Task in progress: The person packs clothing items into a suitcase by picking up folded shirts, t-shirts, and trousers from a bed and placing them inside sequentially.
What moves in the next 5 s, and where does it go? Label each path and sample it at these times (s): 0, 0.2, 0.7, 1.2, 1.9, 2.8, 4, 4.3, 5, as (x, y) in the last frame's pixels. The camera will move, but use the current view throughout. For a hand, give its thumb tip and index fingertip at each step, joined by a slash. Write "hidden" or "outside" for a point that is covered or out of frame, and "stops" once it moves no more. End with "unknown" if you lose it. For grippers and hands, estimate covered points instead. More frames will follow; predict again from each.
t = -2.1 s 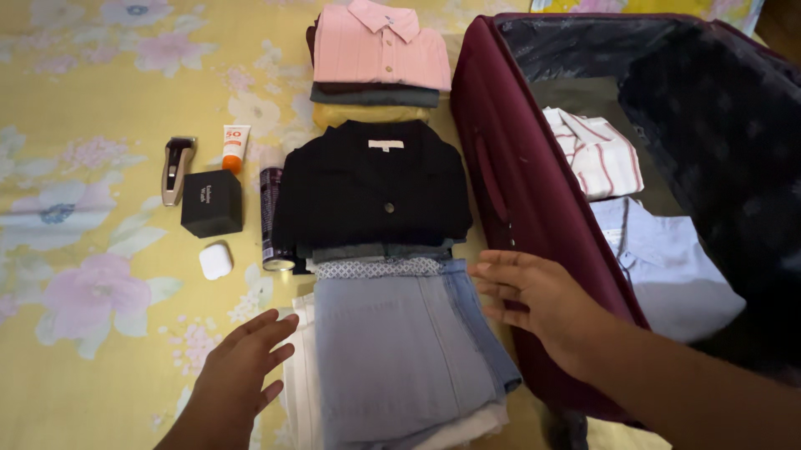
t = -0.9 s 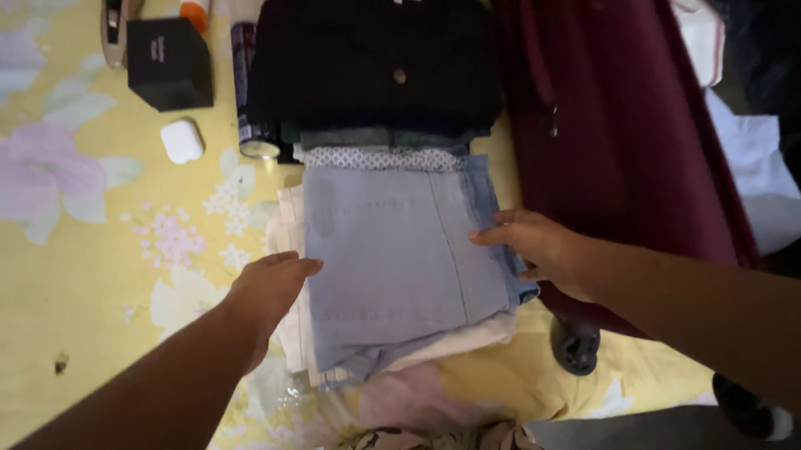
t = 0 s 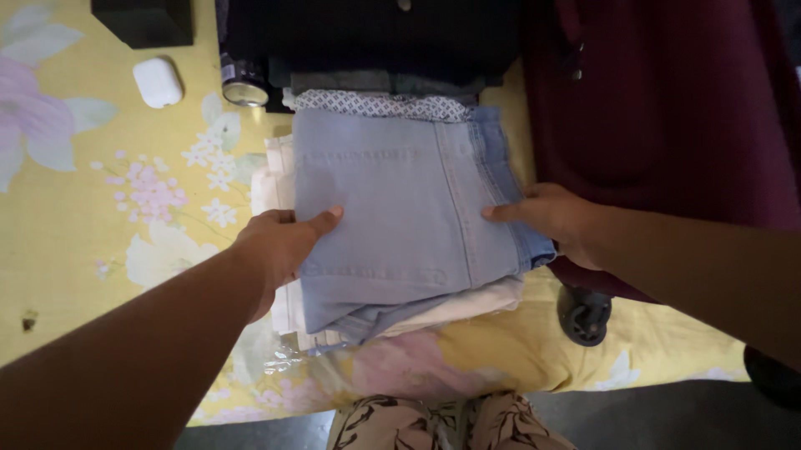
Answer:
folded light blue jeans: (411, 215) (411, 210) (411, 218) (406, 216) (413, 212) (429, 243) (466, 189) (462, 198) (478, 192)
left hand: (339, 211)/(317, 229) (349, 209)/(311, 223) (346, 209)/(345, 225) (341, 209)/(342, 229) (345, 209)/(351, 229) (386, 279)/(429, 264) (366, 177)/(375, 175) (381, 165)/(392, 168) (392, 156)/(403, 164)
right hand: (486, 214)/(507, 211) (483, 210)/(500, 221) (479, 215)/(494, 214) (472, 211)/(492, 207) (475, 207)/(493, 199) (556, 249)/(534, 257) (621, 213)/(616, 212) (619, 224)/(616, 227) (663, 242)/(636, 238)

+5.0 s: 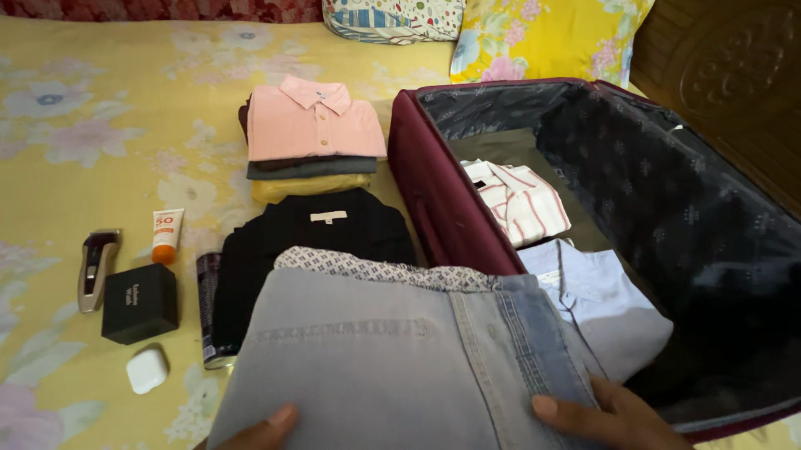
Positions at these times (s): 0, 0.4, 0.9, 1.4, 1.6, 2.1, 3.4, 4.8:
folded light blue jeans: (407, 390) (461, 377) (627, 319) (684, 304) (692, 295) (663, 266) (603, 293) (598, 302)
left hand: (333, 391)/(347, 386) (353, 380)/(362, 377) (485, 342)/(475, 345) (599, 337)/(571, 315) (626, 298)/(606, 303) (585, 271)/(559, 282) (551, 346)/(527, 343) (494, 371)/(483, 356)
right hand: (543, 391)/(546, 381) (585, 358)/(573, 361) (685, 299)/(668, 308) (721, 291)/(710, 302) (720, 283)/(718, 297) (694, 262)/(695, 277) (636, 298)/(629, 291) (641, 346)/(623, 337)

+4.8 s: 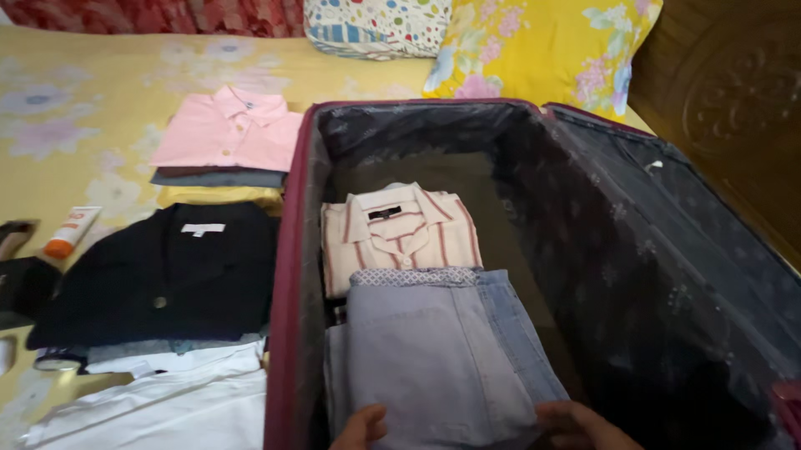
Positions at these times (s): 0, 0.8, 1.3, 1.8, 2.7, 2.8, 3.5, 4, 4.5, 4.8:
left hand: (381, 423)/(381, 402) (394, 439)/(371, 390) (299, 417)/(292, 375) (103, 407)/(122, 375) outside outside outside/(3, 436) outside outside outside
right hand: (554, 424)/(545, 408) outside/(521, 421) (450, 400)/(462, 371) (262, 351)/(301, 320) (100, 411)/(178, 379) (76, 416)/(161, 385) outside/(156, 416) (113, 441)/(187, 407) (122, 414)/(192, 383) (104, 352)/(173, 323)

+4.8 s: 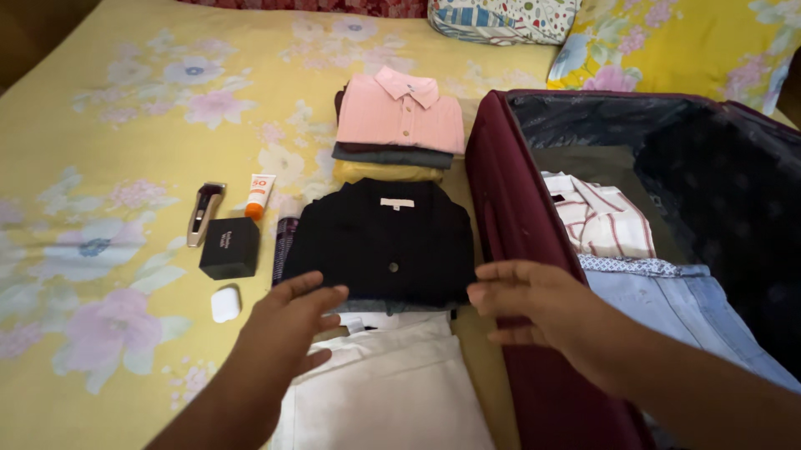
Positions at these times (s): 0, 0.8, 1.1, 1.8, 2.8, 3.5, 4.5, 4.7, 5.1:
folded black collared shirt: (380, 244) (380, 244) (380, 244) (378, 231) (386, 235) (411, 266) (425, 291) (427, 294) (430, 298)
left hand: (341, 289)/(317, 288) (345, 224)/(338, 230) (323, 232)/(316, 234) (336, 258)/(277, 251) (328, 245)/(326, 254) (327, 277)/(320, 276) (321, 307)/(308, 295) (323, 308)/(312, 291) (326, 314)/(313, 297)
right hand: (478, 292)/(479, 275) (446, 213)/(460, 212) (441, 215)/(465, 210) (434, 226)/(459, 239) (445, 227)/(446, 240) (504, 254)/(488, 242) (569, 296)/(553, 278) (569, 301)/(567, 286) (574, 303)/(555, 286)

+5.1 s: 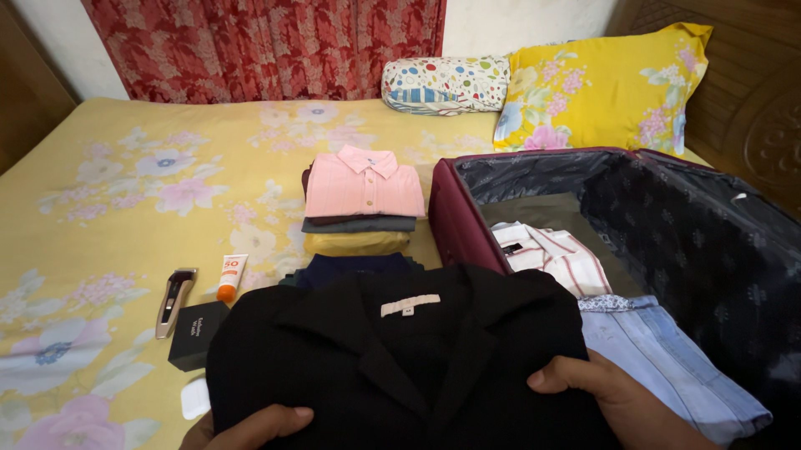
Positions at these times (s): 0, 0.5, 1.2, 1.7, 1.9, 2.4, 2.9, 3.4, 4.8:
folded black collared shirt: (400, 385) (398, 391) (401, 407) (406, 413) (411, 419) (423, 411) (508, 379) (636, 320) (541, 236)
left hand: (294, 416)/(282, 395) (293, 424)/(281, 402) (299, 435)/(281, 413) (299, 436)/(287, 404) (308, 433)/(291, 396) (315, 432)/(303, 401) (410, 390)/(398, 371) (584, 303)/(552, 299) (511, 233)/(467, 225)
right hand: (539, 377)/(522, 358) (538, 387)/(517, 378) (534, 410)/(518, 393) (545, 432)/(551, 391) (552, 443)/(545, 392) (574, 437)/(559, 410) (686, 378)/(632, 355) (798, 299)/(746, 291) (603, 219)/(598, 212)

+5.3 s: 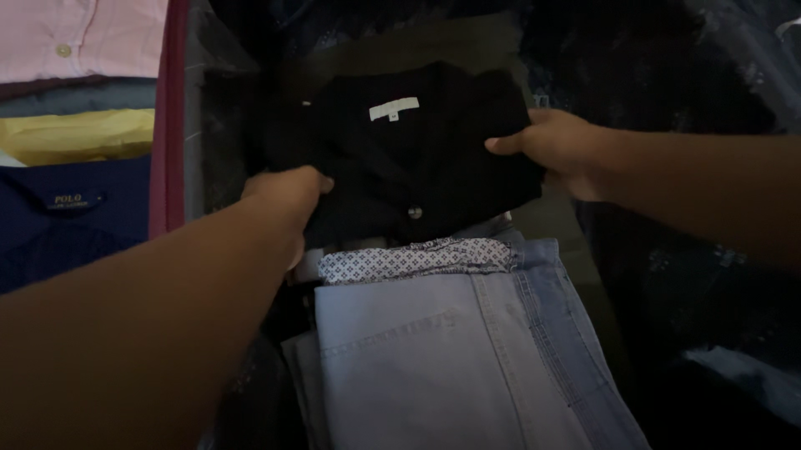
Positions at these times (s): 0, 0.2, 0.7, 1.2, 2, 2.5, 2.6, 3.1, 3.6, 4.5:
left hand: (331, 185)/(281, 194) (321, 200)/(275, 216) (312, 212)/(276, 222) (324, 187)/(289, 177) (341, 313)/(271, 249) (365, 440)/(296, 362) outside/(296, 382) outside/(290, 449) outside/(305, 445) (369, 408)/(322, 357)
right hand: (483, 141)/(499, 133) (490, 150)/(511, 147) (537, 167)/(534, 172) (592, 144)/(571, 154) (591, 280)/(572, 255) outside/(537, 397) outside/(529, 427) outside outside (531, 394)/(561, 302)

